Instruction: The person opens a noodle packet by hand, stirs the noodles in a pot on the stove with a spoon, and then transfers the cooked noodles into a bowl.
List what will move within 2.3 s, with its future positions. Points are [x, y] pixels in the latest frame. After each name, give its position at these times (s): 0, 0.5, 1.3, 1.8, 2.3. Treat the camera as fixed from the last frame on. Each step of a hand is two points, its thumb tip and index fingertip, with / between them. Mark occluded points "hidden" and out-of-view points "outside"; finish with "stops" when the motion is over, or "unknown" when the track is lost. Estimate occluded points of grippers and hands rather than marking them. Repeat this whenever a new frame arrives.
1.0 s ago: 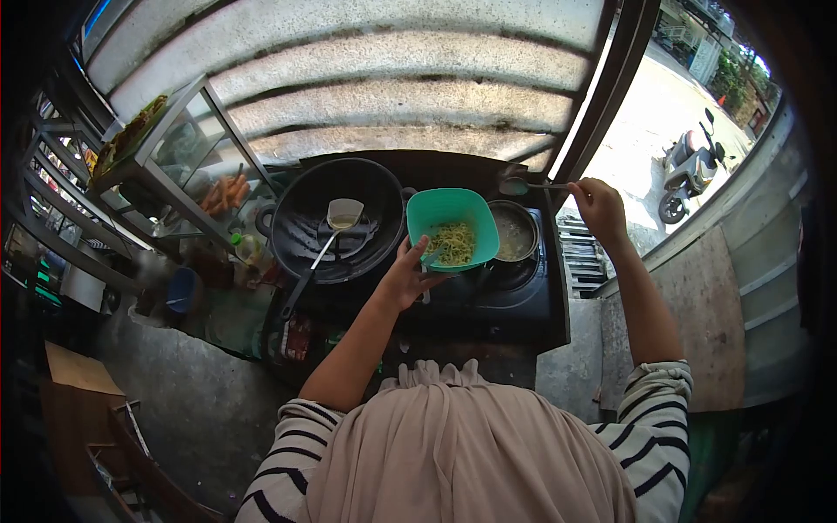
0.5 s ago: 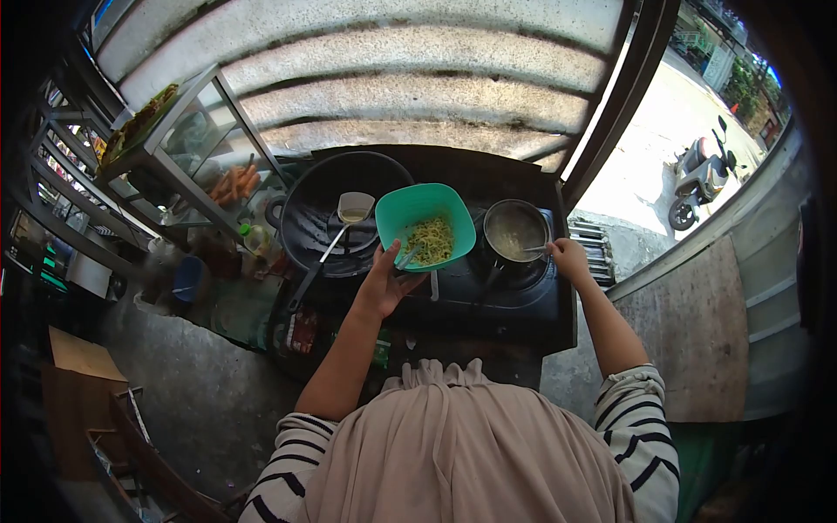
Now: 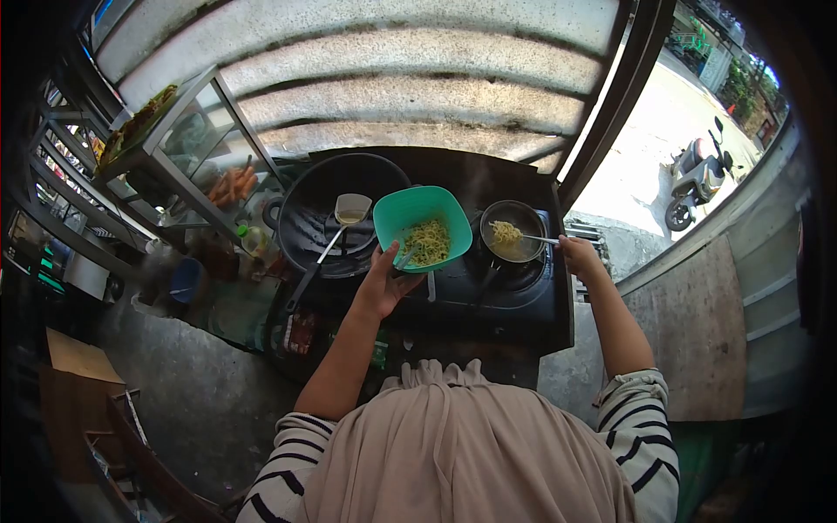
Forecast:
green plastic bowl: [422, 228] [426, 226] [461, 223] [476, 221] [487, 215]
metal spoon: [532, 238] [554, 202] [570, 176] [571, 139] [533, 206]
clump of cooked yellow noodles: [505, 233] [521, 207] [533, 186] [529, 147] [502, 221]
left hand: [395, 243]/[403, 239] [400, 240]/[404, 236] [438, 232]/[431, 228] [456, 227]/[444, 225] [460, 216]/[452, 218]
right hand: [561, 236]/[557, 249] [586, 200]/[583, 213] [608, 176]/[603, 190] [617, 136]/[613, 153] [556, 193]/[562, 201]

